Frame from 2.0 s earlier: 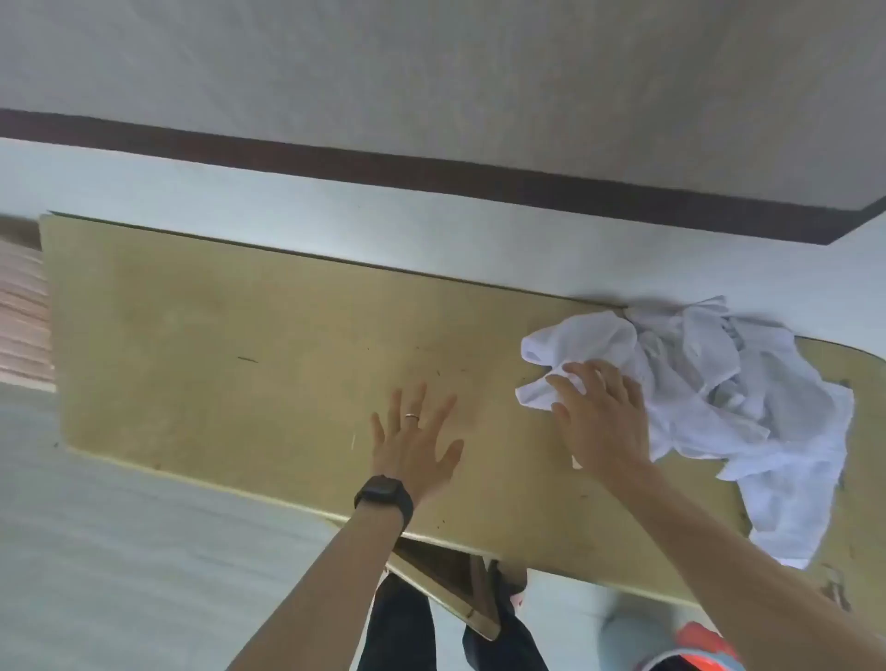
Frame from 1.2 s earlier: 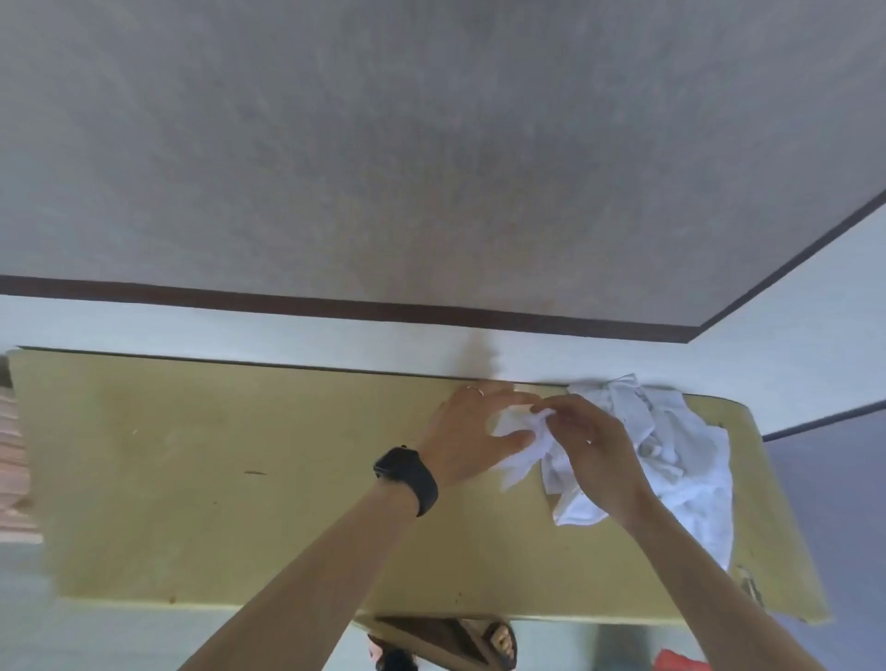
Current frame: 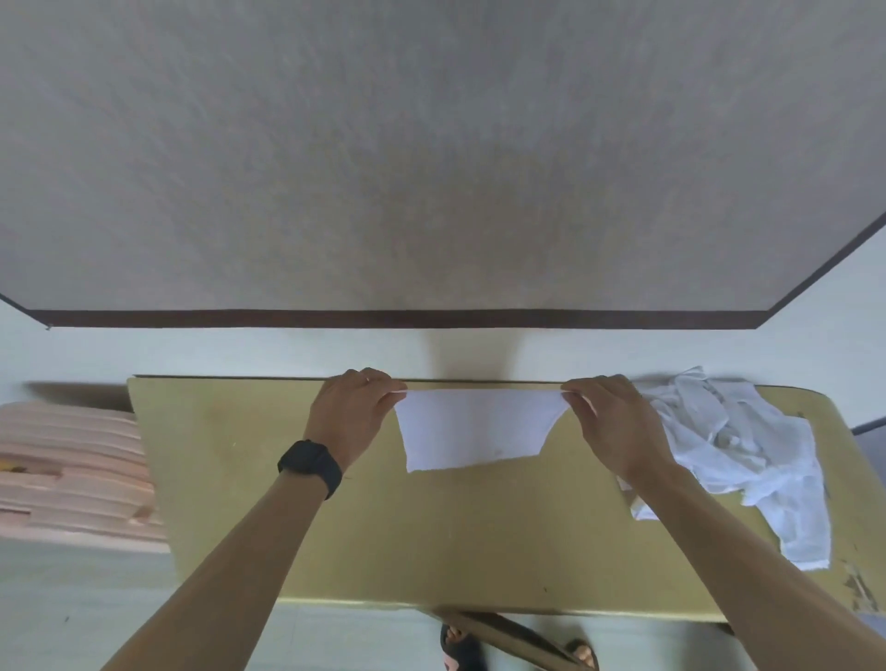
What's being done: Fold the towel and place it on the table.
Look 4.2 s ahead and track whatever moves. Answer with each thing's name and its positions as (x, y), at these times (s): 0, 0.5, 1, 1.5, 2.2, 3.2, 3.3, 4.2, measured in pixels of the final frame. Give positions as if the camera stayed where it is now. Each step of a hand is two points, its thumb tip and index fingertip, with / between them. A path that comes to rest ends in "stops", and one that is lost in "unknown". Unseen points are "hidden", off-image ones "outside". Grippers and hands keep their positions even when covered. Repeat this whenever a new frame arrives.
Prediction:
small white towel: (478, 426) (474, 460) (479, 548) (475, 525) (474, 523) (464, 490) (457, 478) (475, 530)
left hand: (392, 393)/(398, 389) (395, 503)/(399, 499) (417, 599)/(420, 594) (407, 495)/(409, 490) (406, 485)/(406, 488) (405, 520)/(404, 522) (418, 529)/(414, 533) (424, 619)/(448, 600)
right hand: (574, 397)/(570, 393) (567, 502)/(563, 496) (566, 607)/(562, 604) (542, 490)/(537, 485) (538, 486)/(535, 487) (475, 465)/(482, 447) (462, 458)/(459, 436) (518, 618)/(500, 605)

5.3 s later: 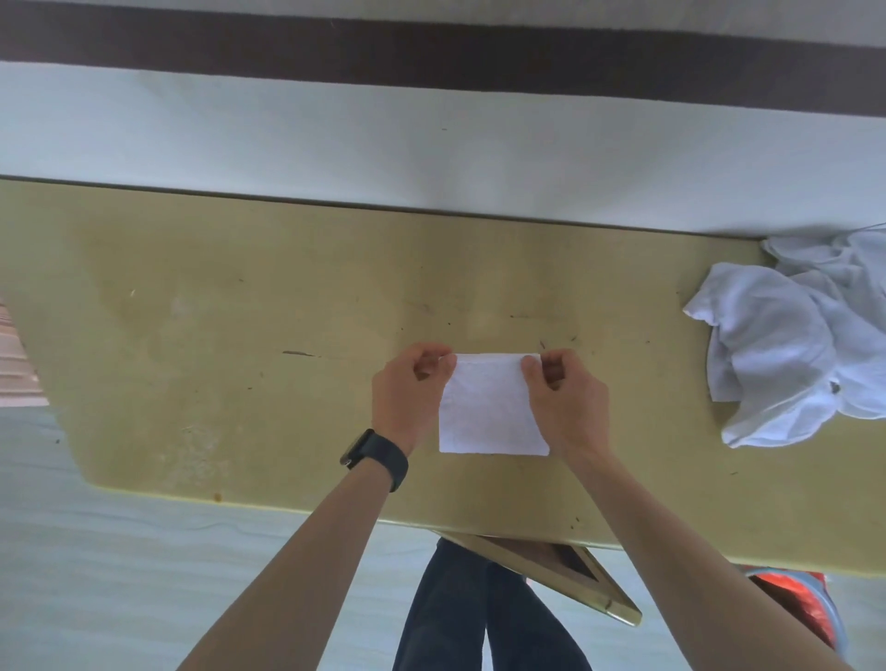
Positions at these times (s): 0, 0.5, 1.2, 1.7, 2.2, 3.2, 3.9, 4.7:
left hand: (449, 355)/(448, 350) (454, 345)/(455, 348) (459, 368)/(432, 375) (454, 370)/(441, 362) unknown
right hand: (533, 357)/(535, 366) (546, 353)/(550, 377) (518, 379)/(546, 374) (533, 369)/(527, 382) unknown

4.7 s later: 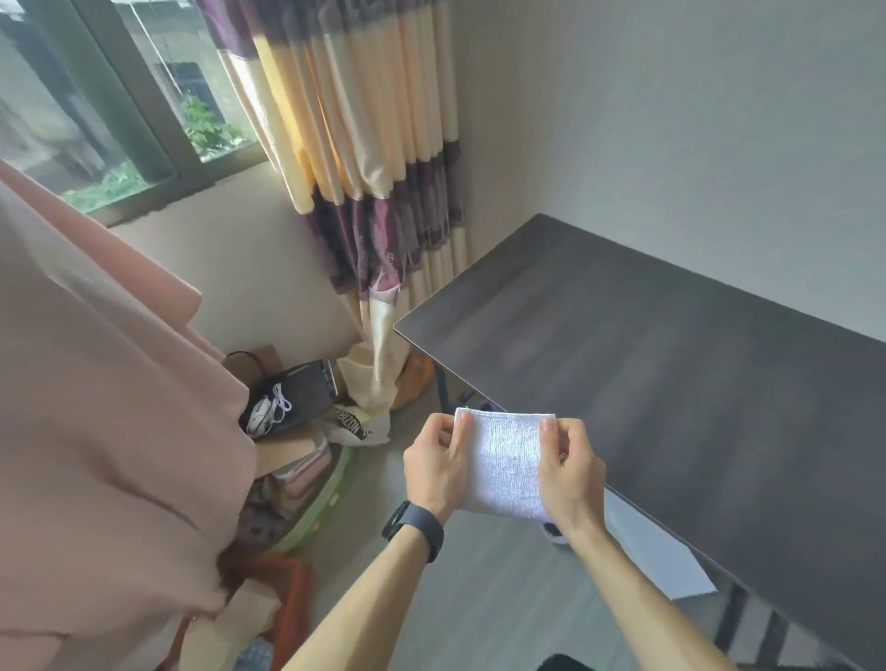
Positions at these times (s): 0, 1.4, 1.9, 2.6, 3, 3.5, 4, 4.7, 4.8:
small white towel: (505, 463) (500, 280) (503, 288) (507, 282) hidden hidden hidden hidden hidden
left hand: (464, 410)/(465, 439) (491, 293)/(490, 289) (496, 317)/(504, 299) (615, 372)/(650, 347) unknown
right hand: (550, 418)/(548, 445) (524, 312)/(532, 318) (516, 320)/(532, 314) (656, 410)/(681, 416) unknown

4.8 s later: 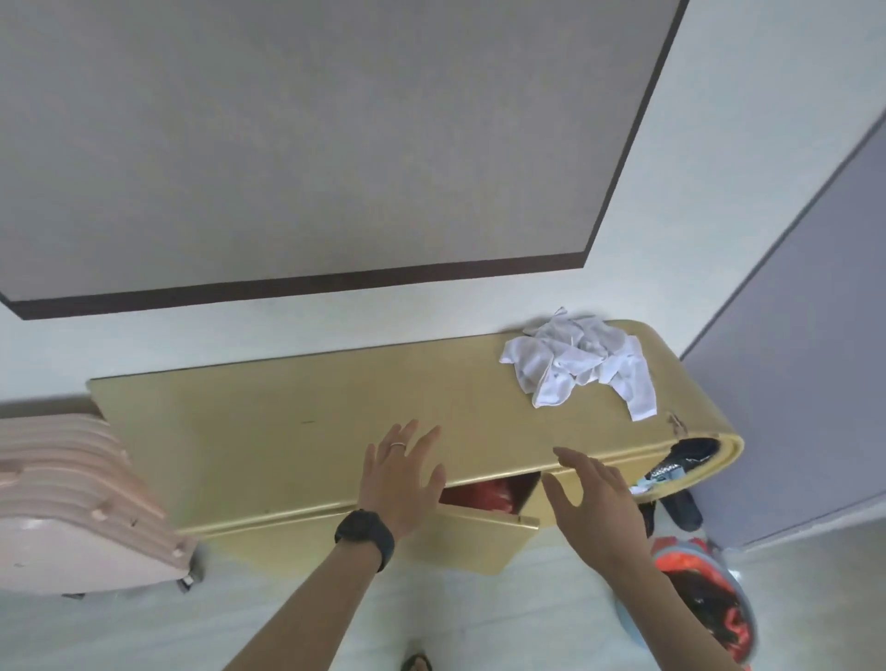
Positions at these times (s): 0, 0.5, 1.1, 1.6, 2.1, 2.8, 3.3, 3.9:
small white towel: (536, 368) (536, 368) (529, 357) (507, 308) (445, 353) (418, 312) (423, 413) (423, 416)
left hand: (440, 460)/(437, 421) (459, 401)/(453, 382) (467, 409)/(456, 388) (512, 300)/(506, 290) (424, 333)/(425, 340) (361, 304)/(365, 306) (375, 481)/(376, 469) (373, 403)/(373, 405)
right hand: (546, 480)/(552, 450) (523, 375)/(526, 363) (532, 378)/(530, 380) (534, 273)/(525, 270) (501, 331)/(499, 330) (477, 301)/(472, 299) (486, 438)/(482, 445) (470, 392)/(470, 395)

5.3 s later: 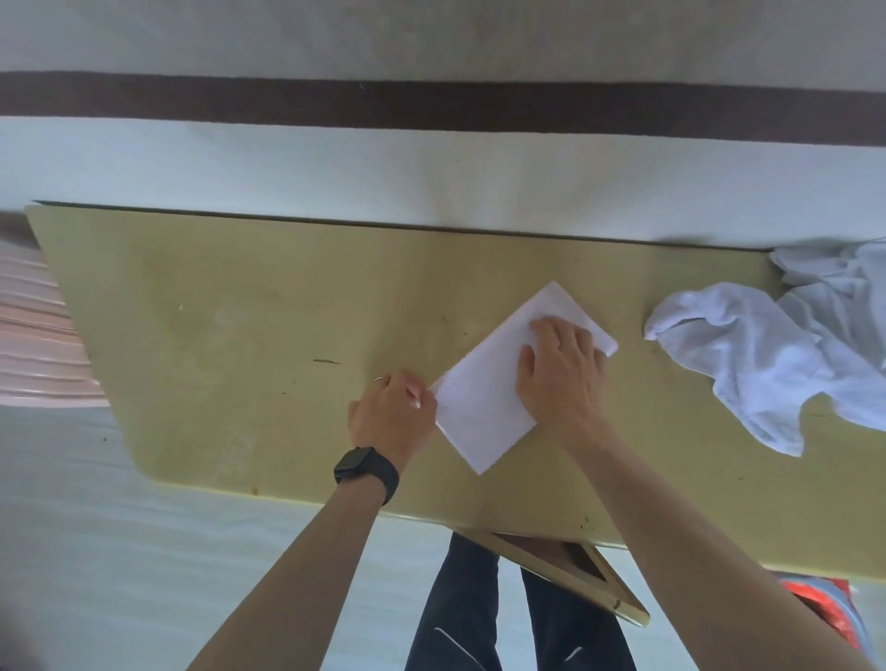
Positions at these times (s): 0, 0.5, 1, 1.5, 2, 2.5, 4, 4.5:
small white towel: (509, 379) (509, 362) (513, 444) (513, 425) (514, 409) (515, 406) hidden hidden
left hand: (420, 392)/(422, 396) (478, 488)/(475, 443) (454, 517)/(469, 525) (475, 409)/(480, 397) (485, 353)/(487, 354) (479, 346)/(464, 346) unknown
right hand: (529, 350)/(539, 324) (523, 497)/(532, 452) (546, 539)/(543, 540) (553, 414)/(553, 415) (565, 370)/(563, 380) (565, 371)/(578, 381) unknown

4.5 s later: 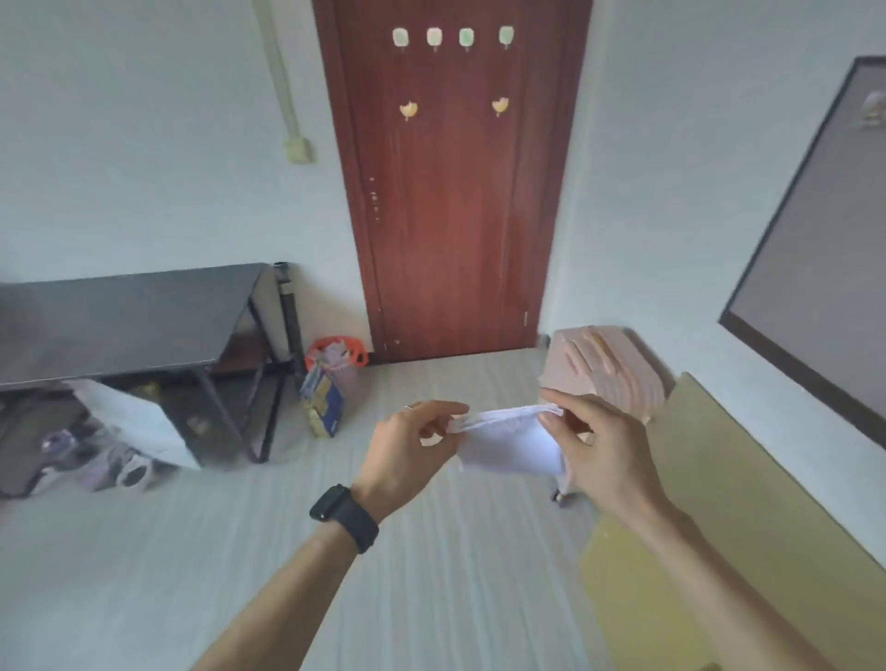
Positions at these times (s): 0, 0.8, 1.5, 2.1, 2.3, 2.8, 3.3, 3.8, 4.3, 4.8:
small white towel: (508, 440) outside outside outside outside outside outside outside outside hidden
left hand: (459, 438)/(470, 414) outside outside outside outside outside outside outside outside/(0, 310) (20, 298)/(52, 282)
right hand: (544, 423)/(540, 397) outside outside outside outside outside (13, 326)/(29, 328) outside/(22, 335) outside/(19, 311) outside/(15, 328)

